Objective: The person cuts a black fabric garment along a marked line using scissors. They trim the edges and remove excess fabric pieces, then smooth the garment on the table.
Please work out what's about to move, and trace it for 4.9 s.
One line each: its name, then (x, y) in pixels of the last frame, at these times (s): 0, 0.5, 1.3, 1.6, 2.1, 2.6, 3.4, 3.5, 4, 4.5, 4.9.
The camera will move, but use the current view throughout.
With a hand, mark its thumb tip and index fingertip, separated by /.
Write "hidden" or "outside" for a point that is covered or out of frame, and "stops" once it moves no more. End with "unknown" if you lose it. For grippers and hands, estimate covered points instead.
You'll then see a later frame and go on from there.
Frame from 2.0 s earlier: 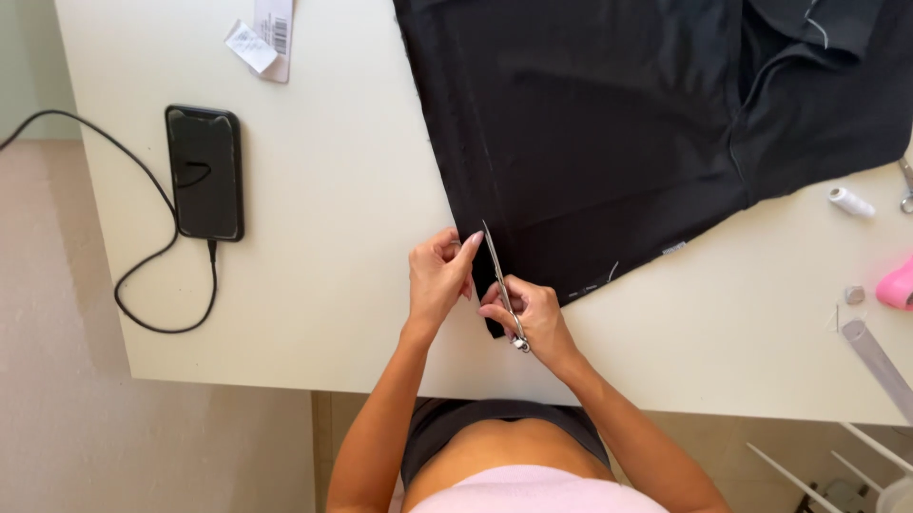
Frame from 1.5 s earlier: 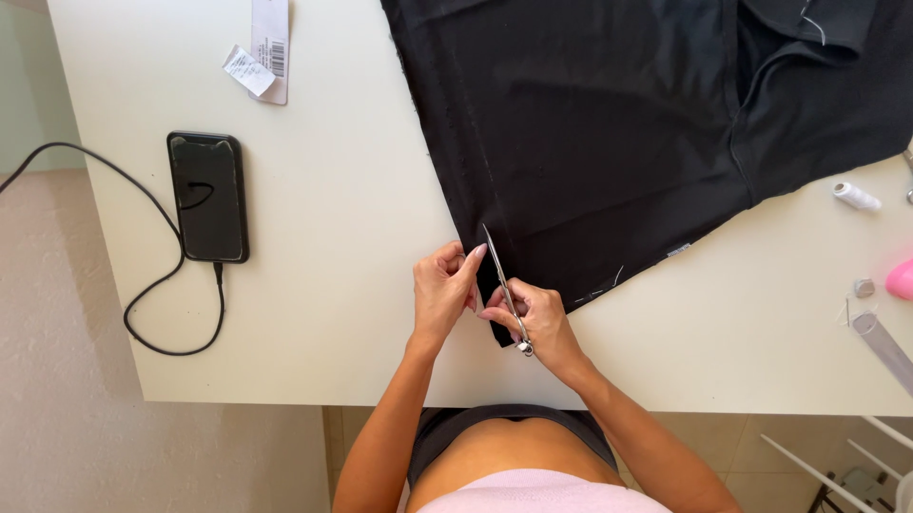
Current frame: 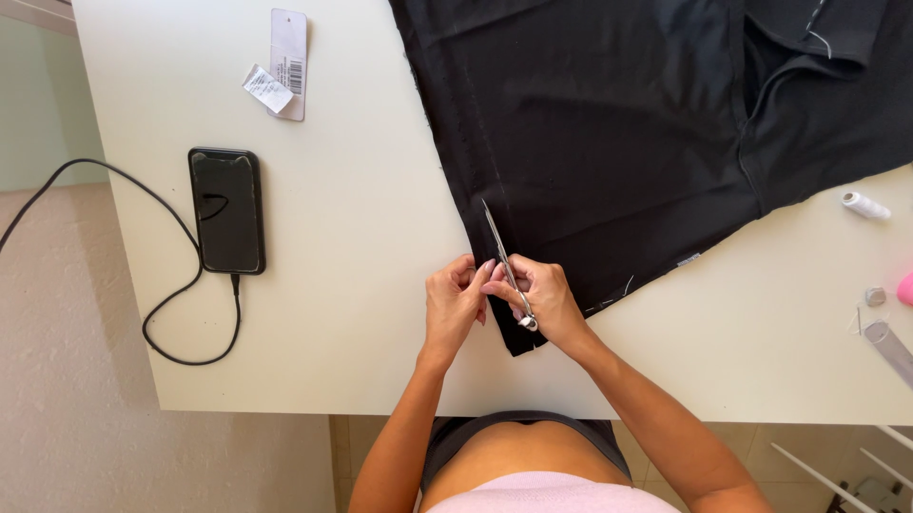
large silver scissors: (508, 266) (504, 256) (497, 234) (496, 235) (548, 290) (568, 259) (589, 254) (589, 253) (575, 243) (510, 247) (498, 247)
left hand: (488, 265)/(494, 269) (483, 267)/(492, 269) (483, 269)/(493, 272) (483, 270)/(494, 271) (445, 239)/(454, 254) (395, 52)/(399, 38) (371, 64)/(363, 38) (373, 61)/(362, 34) (392, 67)/(375, 24) (385, 57)/(401, 70) (395, 74)/(404, 90)
right hand: (487, 286)/(495, 286) (482, 275)/(491, 278) (475, 249)/(484, 256) (472, 253)/(484, 260) (523, 315)/(530, 310) (527, 277)/(542, 244) (568, 267)/(561, 245) (568, 266)/(562, 243) (551, 249)/(546, 238) (491, 275)/(495, 266) (476, 270)/(478, 264)

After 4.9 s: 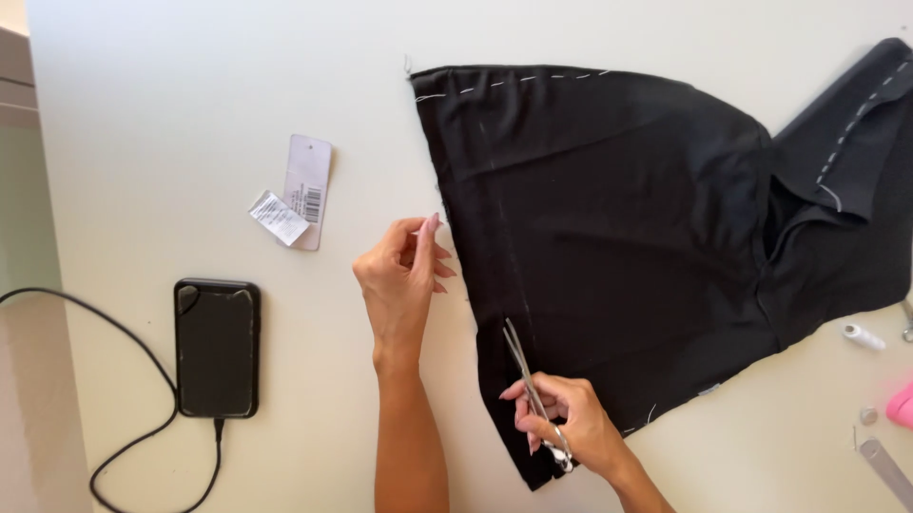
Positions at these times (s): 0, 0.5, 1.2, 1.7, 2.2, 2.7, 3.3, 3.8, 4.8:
large silver scissors: (531, 388) (529, 382) (526, 366) (524, 363) (520, 355) (520, 348) (519, 332) (516, 322) (518, 305)
black fabric garment: (663, 235) (663, 235) (647, 232) (645, 234) (645, 235) (645, 234) (646, 233) (648, 236) (654, 251)
left hand: (435, 222)/(441, 234) (486, 299)/(472, 340) (502, 316)/(474, 349) (503, 316)/(467, 354) stops
right hand: (511, 419)/(508, 403) (510, 413)/(506, 393) (503, 395)/(500, 371) (502, 393)/(508, 384) (497, 388)/(504, 381) (498, 380)/(509, 377) (495, 363)/(506, 358) (493, 355)/(505, 351) (494, 328)/(508, 341)

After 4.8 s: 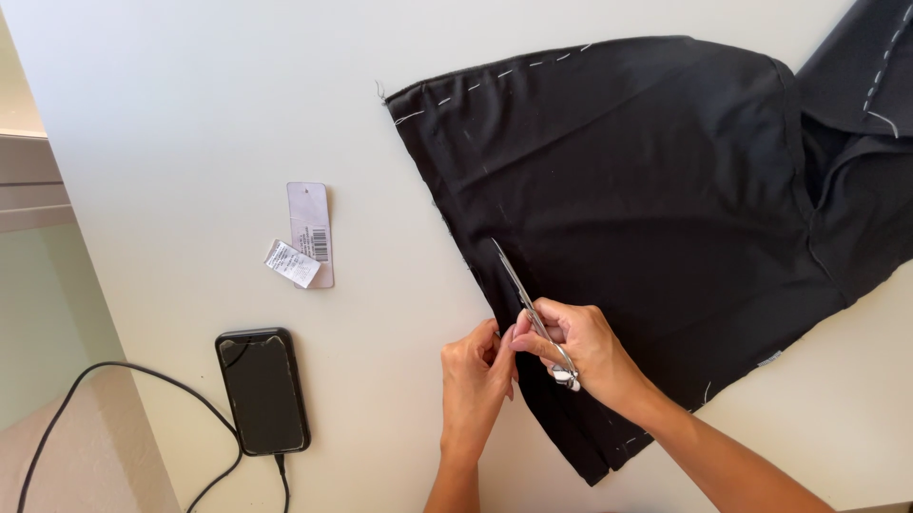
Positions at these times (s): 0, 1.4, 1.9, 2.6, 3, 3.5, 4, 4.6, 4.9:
large silver scissors: (532, 311) (514, 281) (506, 272) (502, 266) (496, 247) (485, 236) (480, 226) (470, 212) (470, 216)
black fabric garment: (678, 225) (687, 233) (686, 237) (685, 236) (687, 239) (686, 239) (687, 245) stops
right hand: (510, 338)/(527, 348) (487, 310)/(508, 318) (475, 304)/(501, 309) (473, 297)/(499, 305) (465, 279)/(493, 284) (454, 267)/(487, 273) (450, 255)/(477, 261) (435, 240)/(469, 248) (436, 243)/(473, 251)

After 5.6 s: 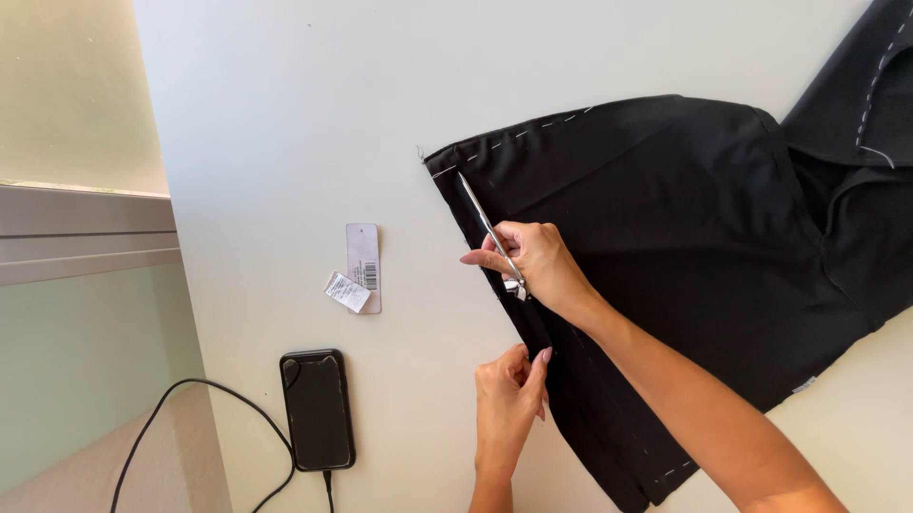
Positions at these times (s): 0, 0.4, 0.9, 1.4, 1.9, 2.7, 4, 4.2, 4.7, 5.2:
large silver scissors: (494, 235) (489, 226) (488, 225) (483, 216) (565, 257) (810, 301) (809, 321) (825, 327) outside outside
black fabric garment: (699, 268) (699, 269) (700, 267) (700, 268) (717, 275) (721, 279) (727, 315) (731, 319) (719, 332) (723, 350)
left hand: (548, 352)/(519, 391) (547, 351)/(520, 391) (547, 351)/(520, 390) (548, 351)/(520, 391) (533, 351)/(527, 380) (478, 372)/(474, 320) outside/(619, 506) outside outside outside
right hand: (464, 257)/(497, 264) (459, 248)/(495, 255) (458, 246)/(489, 257) (454, 238)/(486, 246) (544, 299)/(583, 292) (753, 311)/(806, 279) (752, 318)/(804, 304) (758, 320)/(820, 307) outside outside

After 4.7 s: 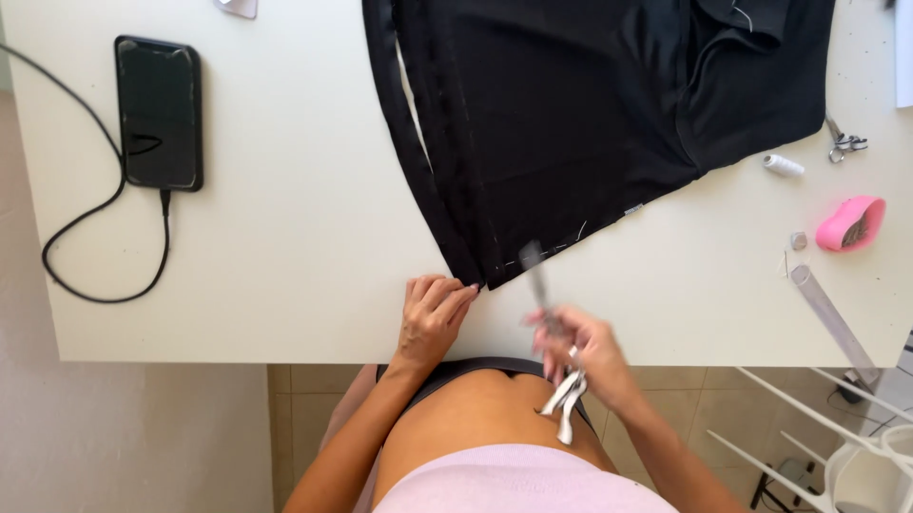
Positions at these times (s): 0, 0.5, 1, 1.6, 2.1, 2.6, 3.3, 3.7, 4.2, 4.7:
large silver scissors: (553, 322) (512, 339) (502, 320) (496, 309) (494, 303) (492, 288) (493, 281) (490, 267) (486, 258) (481, 247)
black fabric garment: (592, 107) (591, 123) (598, 130) (602, 130) (603, 133) (602, 129) stops
right hand: (533, 341)/(530, 317) (498, 359)/(501, 355) (486, 343)/(490, 337) (475, 333)/(481, 326) (476, 323)/(481, 322) (473, 311)/(479, 314) (473, 298)/(481, 304) (468, 285)/(477, 291) (464, 273)/(473, 279) (460, 262)/(469, 270)

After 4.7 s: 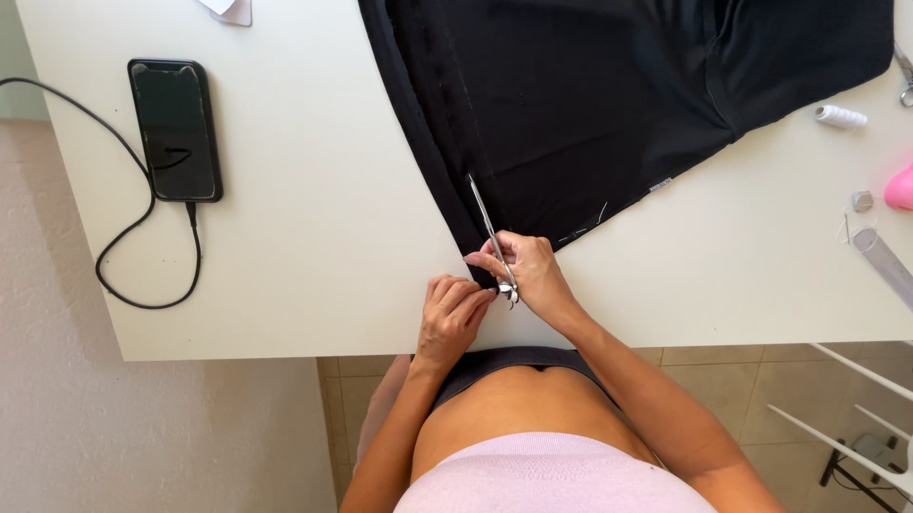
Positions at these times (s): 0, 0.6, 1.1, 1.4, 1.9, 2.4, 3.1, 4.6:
large silver scissors: (492, 238) (485, 221) (479, 206) (480, 201) (474, 188) (469, 175) (464, 154) (653, 80)
black fabric garment: (609, 100) (611, 99) (613, 95) (612, 91) (614, 93) (613, 94) (603, 97) (621, 68)
left hand: (491, 292)/(490, 293) (492, 292)/(491, 294) (492, 293)/(491, 295) (494, 292)/(492, 295) (493, 292)/(491, 295) (493, 293)/(492, 294) (498, 295)/(497, 297) (467, 191)/(452, 144)
right hand: (470, 255)/(482, 261) (459, 243)/(472, 246) (453, 227)/(468, 233) (455, 224)/(471, 230) (449, 212)/(462, 221) (439, 195)/(453, 208) (432, 177)/(450, 190) (620, 103)/(658, 55)

